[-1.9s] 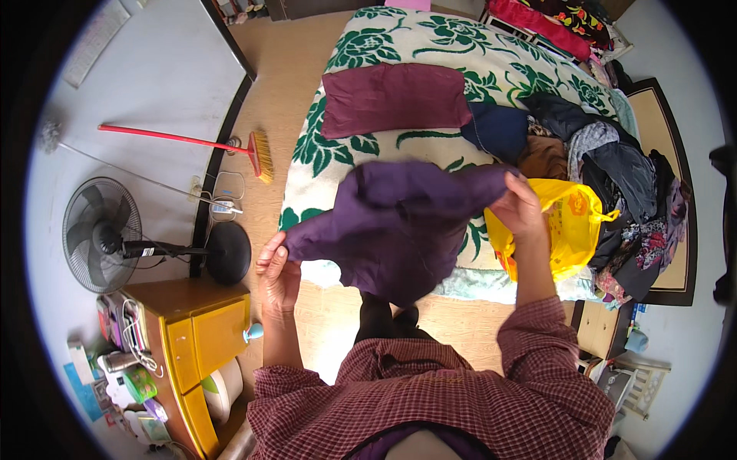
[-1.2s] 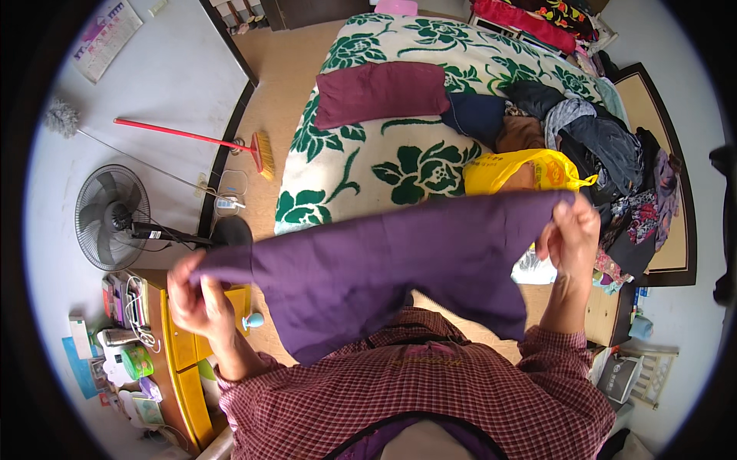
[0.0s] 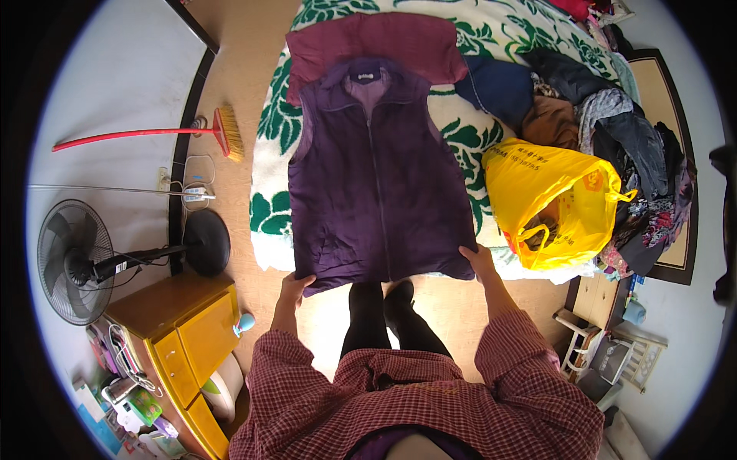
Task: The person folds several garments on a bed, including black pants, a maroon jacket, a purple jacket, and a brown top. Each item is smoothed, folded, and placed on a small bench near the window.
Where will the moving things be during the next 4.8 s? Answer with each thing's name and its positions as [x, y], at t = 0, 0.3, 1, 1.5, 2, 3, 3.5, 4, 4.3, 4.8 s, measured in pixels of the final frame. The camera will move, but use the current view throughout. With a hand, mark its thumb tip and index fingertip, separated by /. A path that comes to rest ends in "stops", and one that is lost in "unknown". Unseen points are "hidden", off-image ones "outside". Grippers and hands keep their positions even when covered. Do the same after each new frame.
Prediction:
purple zip-up vest: [380, 186] [393, 242] [370, 156] [368, 154] [373, 106] [375, 34] [376, 41] [394, 37] stops
brown embroidered top: [562, 199] [562, 199] [562, 199] [562, 199] [562, 199] [562, 199] [562, 199] [562, 199] [562, 199] [531, 196]
left hand: [313, 277]/[309, 273] [306, 315]/[303, 313] [286, 164]/[275, 164] [314, 210]/[309, 211] [268, 125]/[280, 123] [296, 92]/[294, 95] [297, 102]/[292, 109] [296, 123]/[286, 124] [304, 205]/[307, 206] [360, 207]/[360, 203]
right hand: [460, 249]/[464, 247] [485, 282]/[487, 278] [471, 144]/[472, 147] [458, 192]/[462, 198] [492, 113]/[490, 111] [451, 66]/[454, 70] [458, 75]/[469, 81] [459, 91]/[465, 96] [553, 185]/[553, 180] [496, 207]/[509, 202]

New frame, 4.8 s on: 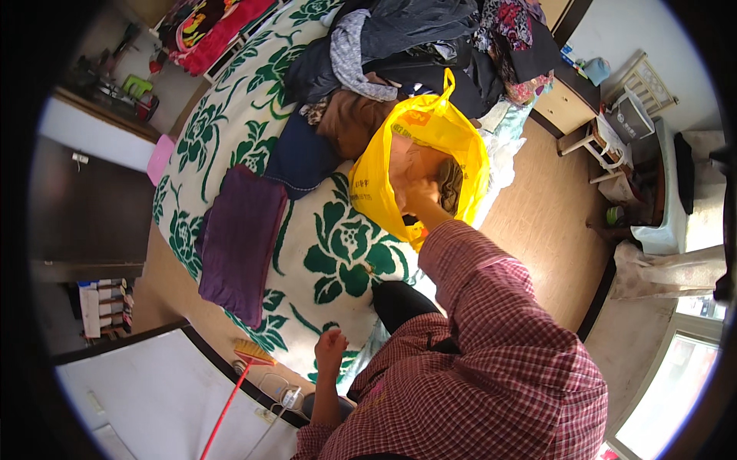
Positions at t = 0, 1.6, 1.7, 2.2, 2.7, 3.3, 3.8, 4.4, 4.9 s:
brown embroidered top: [415, 167] [272, 389] [271, 386] [211, 377] [247, 387] [275, 356] [183, 353] [310, 302] [309, 310]
left hand: [341, 337]/[340, 332] [258, 377]/[250, 334] [254, 370]/[247, 328] [257, 372]/[218, 335] [220, 374]/[207, 366] [204, 427]/[194, 420] [164, 450]/[155, 441] [343, 380]/[319, 389] [411, 310]/[395, 291]
right hand: [407, 212]/[410, 191] [279, 318]/[261, 294] [276, 307]/[264, 296] [261, 368]/[241, 334] [228, 354]/[234, 355] [349, 100]/[331, 101] [257, 16]/[232, 15] [403, 233]/[407, 226] [341, 184]/[346, 179]

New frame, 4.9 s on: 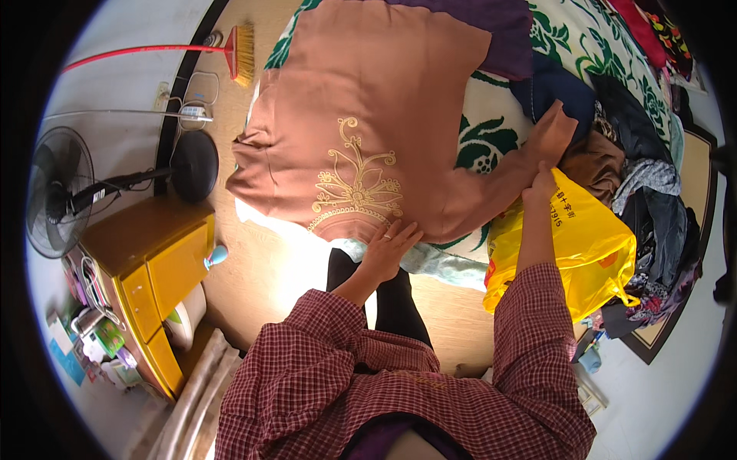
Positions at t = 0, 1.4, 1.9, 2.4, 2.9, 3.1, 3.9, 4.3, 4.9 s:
brown embroidered top: [363, 121] [363, 130] [364, 121] [354, 123] [352, 119] [345, 119] [344, 121] [347, 123] [362, 123]
left hand: [397, 255]/[419, 232] [305, 191]/[301, 179] [313, 180]/[304, 178] [290, 178]/[284, 181] [302, 215]/[298, 205] [302, 210]/[297, 201] [302, 204]/[295, 205] [244, 178]/[257, 181] [305, 176]/[301, 176]
right hand: [544, 157]/[542, 158] [451, 187]/[448, 175] [399, 188]/[401, 174] [333, 214]/[332, 205] [300, 195]/[298, 195] [303, 195]/[304, 195] [309, 196]/[301, 179] [321, 201]/[317, 191] [367, 215]/[369, 210]

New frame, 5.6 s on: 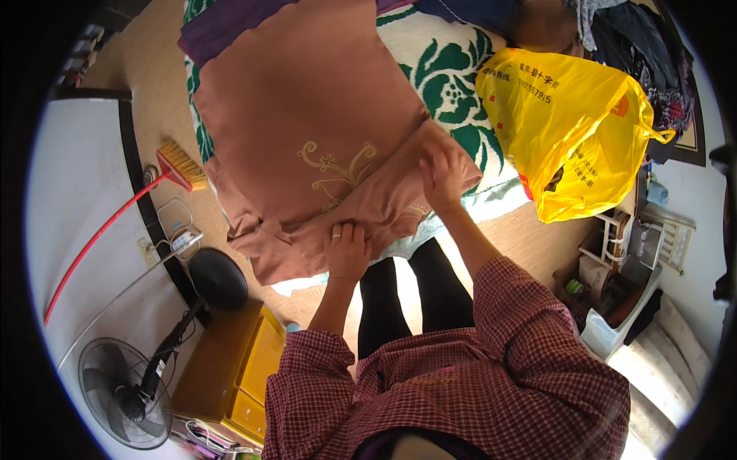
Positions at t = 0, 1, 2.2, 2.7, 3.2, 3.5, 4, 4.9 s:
brown embroidered top: [322, 138] [322, 131] [318, 142] [321, 147] [321, 145] [324, 149] [327, 151] [333, 151]
left hand: [361, 239]/[357, 231] [373, 214]/[360, 187] [256, 252]/[272, 250] [229, 250]/[225, 235] [235, 237]/[243, 226] [296, 250]/[295, 241] [321, 259]/[316, 248] [353, 228]/[349, 215]
right hand: [422, 162]/[424, 147] [383, 200]/[374, 172] [313, 255]/[297, 235] [309, 257]/[297, 237] [309, 253]/[297, 239] [315, 248]/[307, 240] [417, 187]/[434, 187] [430, 195]/[430, 183]

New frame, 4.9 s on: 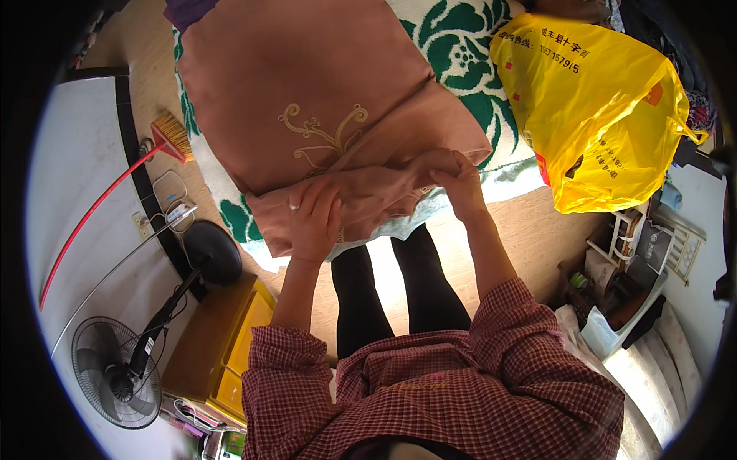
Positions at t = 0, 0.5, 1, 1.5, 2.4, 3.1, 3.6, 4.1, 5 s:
left hand: [340, 204]/[336, 188] [336, 188]/[327, 168] [342, 201]/[339, 189] [378, 211]/[378, 192] [360, 203]/[344, 175] [304, 238]/[307, 216] [294, 273]/[298, 258] [282, 260]/[282, 260] [238, 201]/[245, 196]
right hand: [431, 170]/[432, 156] [447, 141]/[447, 116] [443, 140]/[449, 134] [449, 134]/[455, 132] [364, 208]/[350, 175] [440, 163]/[420, 148] [481, 179]/[477, 180] [435, 185]/[424, 157] [459, 81]/[457, 78]

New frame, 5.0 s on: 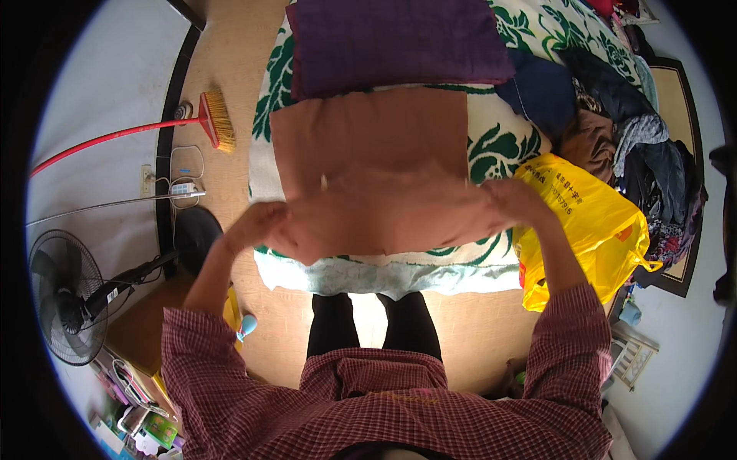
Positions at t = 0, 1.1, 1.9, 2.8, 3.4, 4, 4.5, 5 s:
brown embroidered top: [374, 184] [376, 176] [399, 40] [402, 41] [403, 39] [412, 40] [404, 55] [403, 37]
left hand: [287, 217]/[291, 216] [269, 174]/[288, 166] [311, 47]/[305, 54] [356, 51]/[340, 26] [309, 101]/[313, 94] [330, 53]/[320, 37] [317, 33]/[310, 31] [311, 16]/[295, 17]
right hand: [489, 198]/[487, 193] [496, 152]/[485, 144] [489, 54]/[487, 57] [435, 39]/[442, 21] [496, 89]/[494, 86] [494, 48]/[496, 41] [473, 29]/[476, 25] [478, 9]/[487, 6]

